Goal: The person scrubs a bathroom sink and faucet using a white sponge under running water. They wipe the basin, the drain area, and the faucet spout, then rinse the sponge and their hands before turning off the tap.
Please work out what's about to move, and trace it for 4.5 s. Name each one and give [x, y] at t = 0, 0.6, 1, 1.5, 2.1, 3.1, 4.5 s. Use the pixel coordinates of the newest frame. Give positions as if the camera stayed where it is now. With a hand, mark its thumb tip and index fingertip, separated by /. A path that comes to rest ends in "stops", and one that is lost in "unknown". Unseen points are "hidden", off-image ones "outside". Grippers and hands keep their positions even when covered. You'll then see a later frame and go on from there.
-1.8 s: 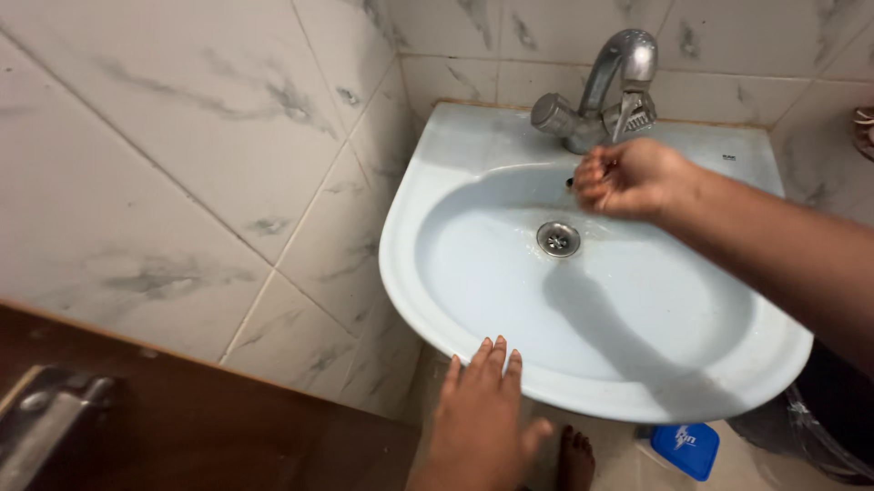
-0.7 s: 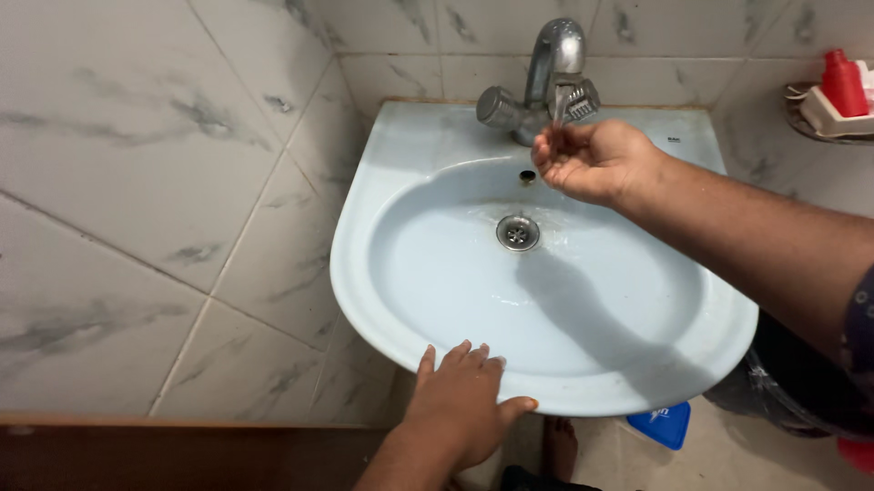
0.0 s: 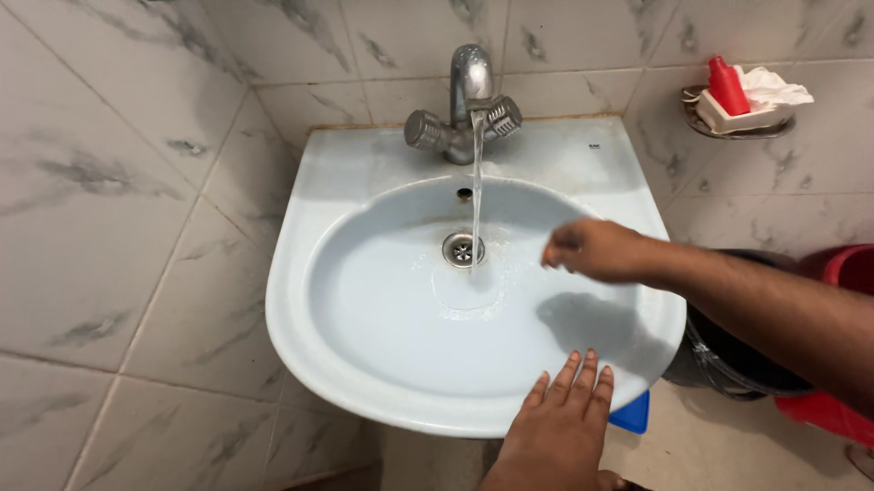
left hand: [625, 485]/[602, 372] [463, 447]/[463, 405] [489, 430]/[461, 378] [621, 458]/[602, 394] [371, 386]/[342, 340] [552, 462]/[549, 388] [440, 417]/[445, 411]
right hand: [548, 256]/[547, 265] [466, 179]/[460, 180] [487, 369]/[512, 397] [528, 213]/[518, 235] [400, 270]/[390, 291] [568, 311]/[581, 323] [531, 100]/[520, 103]

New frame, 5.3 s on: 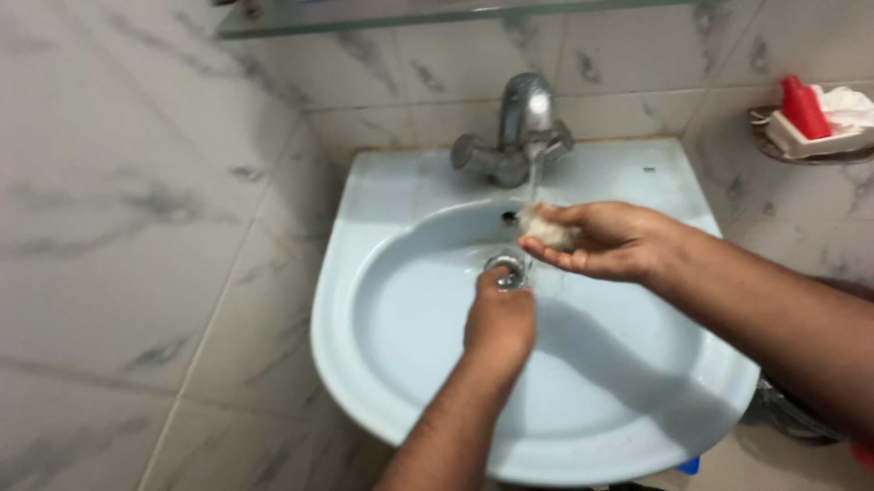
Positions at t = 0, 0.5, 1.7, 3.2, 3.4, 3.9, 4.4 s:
white sponge: [549, 228] [562, 265] [512, 229] [515, 238] [545, 217] [574, 223] hidden
ribbed metal tap knob: [557, 139] [557, 139] [559, 111] [562, 112] [562, 112] hidden hidden
left hand: [524, 290]/[503, 271] [445, 190]/[453, 189] [496, 195]/[508, 209] [489, 218]/[513, 233] [488, 226]/[505, 240] [467, 232]/[485, 247] [462, 227]/[481, 242]
right hand: [546, 208]/[528, 219] [539, 249]/[543, 256] [550, 144]/[538, 113] [516, 240]/[504, 218] [545, 222]/[535, 212] [586, 261]/[553, 233] [569, 240]/[569, 238]

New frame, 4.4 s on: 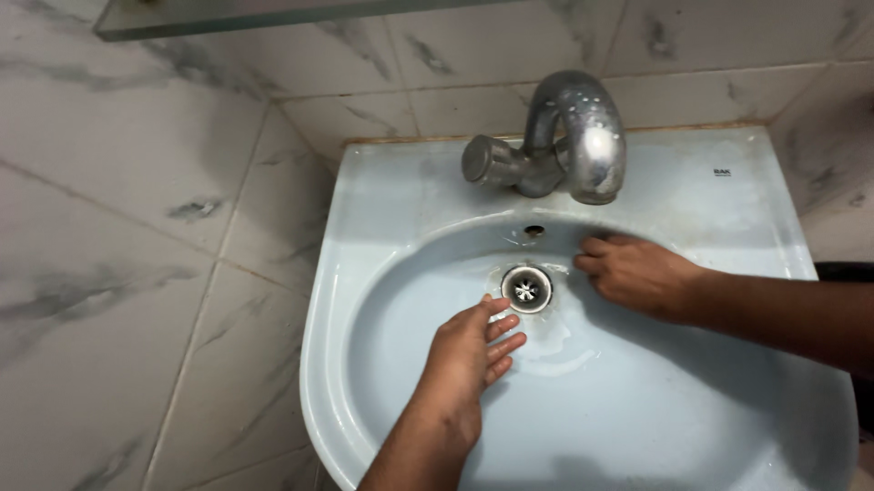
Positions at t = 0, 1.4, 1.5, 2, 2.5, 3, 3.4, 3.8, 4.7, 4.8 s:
white sponge: hidden [558, 225] [560, 221] [611, 201] [765, 79] [643, 130] [588, 183] [632, 126] [699, 170] [694, 178]
left hand: [487, 296]/[511, 304] [480, 326]/[507, 334] [478, 329]/[506, 338] [529, 275]/[548, 272] [584, 158]/[622, 146] [564, 177]/[612, 155] [550, 173]/[609, 148] [565, 169]/[614, 155] [604, 165]/[632, 153] [604, 166]/[619, 155]
right hand: [622, 285]/[622, 280] [579, 225]/[563, 208] [579, 223]/[562, 209] [611, 196]/[610, 172] [809, 121]/[773, 49] [681, 222]/[623, 208] [614, 172]/[586, 154] [667, 168]/[619, 127] [683, 152]/[672, 144] [689, 142]/[648, 153]

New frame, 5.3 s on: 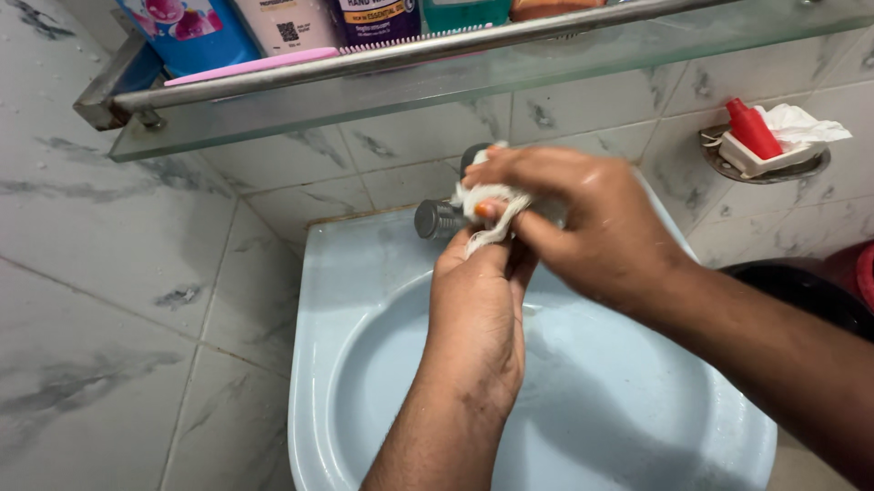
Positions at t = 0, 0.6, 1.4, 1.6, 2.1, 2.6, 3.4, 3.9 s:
white sponge: [492, 202] [550, 146] [444, 168] [455, 194] [445, 192] [457, 179] [456, 181] [450, 185]
left hand: [506, 224]/[517, 196] [501, 223]/[505, 201] [491, 228]/[500, 207] [490, 228]/[493, 211] [487, 225]/[500, 205] [487, 218]/[493, 207] [487, 219]/[499, 207] [480, 228]/[496, 203]
right hand: [513, 208]/[480, 180] [554, 143]/[534, 123] [467, 172]/[466, 192] [453, 172]/[470, 196] [462, 154]/[468, 194] [455, 118]/[461, 164] [439, 123]/[451, 166] [437, 147]/[437, 184]

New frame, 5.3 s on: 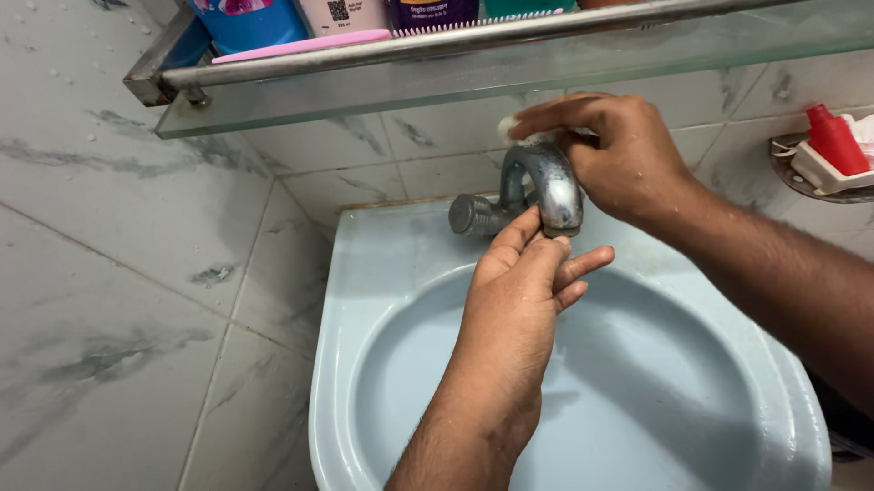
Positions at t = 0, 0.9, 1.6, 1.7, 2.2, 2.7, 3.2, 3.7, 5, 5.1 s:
white sponge: [516, 130] [517, 188] [513, 163] [516, 142] [496, 148] [515, 185] [529, 198] [527, 201] hidden hidden
left hand: [552, 247]/[546, 216] [532, 235]/[551, 208] [553, 238]/[555, 209] [554, 241]/[551, 212] [550, 243]/[549, 210] [538, 232]/[553, 202] [549, 238]/[552, 204] stops
right hand: [560, 142]/[519, 132] [507, 184]/[495, 191] [529, 157]/[512, 149] [540, 146]/[517, 140] [533, 139]/[500, 141] [510, 190]/[492, 185] [537, 204]/[534, 166] [523, 257]/[537, 260] [527, 239]/[532, 237] [525, 243]/[530, 240]

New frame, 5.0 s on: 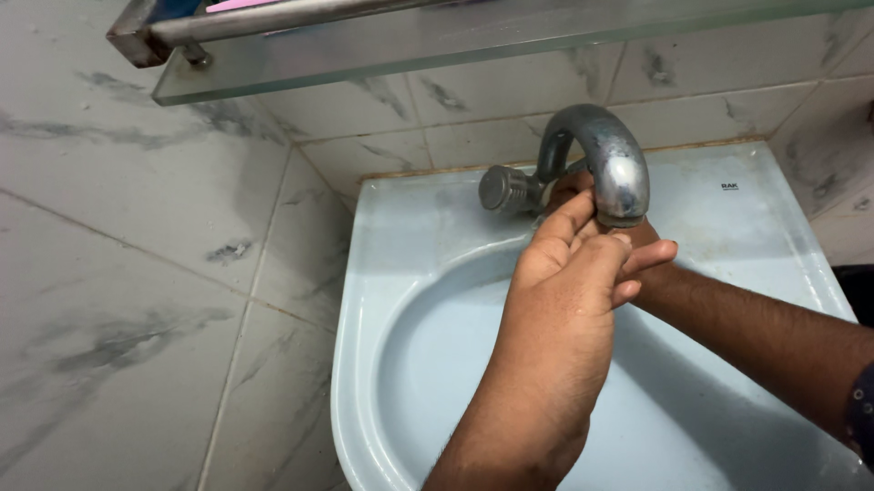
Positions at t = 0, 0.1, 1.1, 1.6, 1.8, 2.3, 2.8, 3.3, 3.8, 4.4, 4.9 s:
white sponge: hidden hidden hidden hidden hidden hidden hidden [553, 199] [546, 188] [699, 133] [652, 189]
left hand: [616, 236]/[601, 196] [616, 238]/[604, 197] [603, 234]/[605, 201] [600, 236]/[607, 198] [598, 229]/[612, 191] [602, 227]/[620, 193] [612, 235]/[618, 198] [606, 235]/[614, 196] [606, 232]/[617, 194] [602, 225]/[608, 180] [600, 226]/[604, 183]
right hand: [569, 219]/[575, 216] [566, 222]/[571, 219] [571, 219]/[580, 209] [553, 218]/[556, 217] [578, 247]/[581, 247] [588, 200]/[587, 202] [574, 231]/[580, 240] [553, 252]/[560, 257] [556, 217]/[558, 202] [737, 124]/[719, 86] [674, 180]/[647, 153]

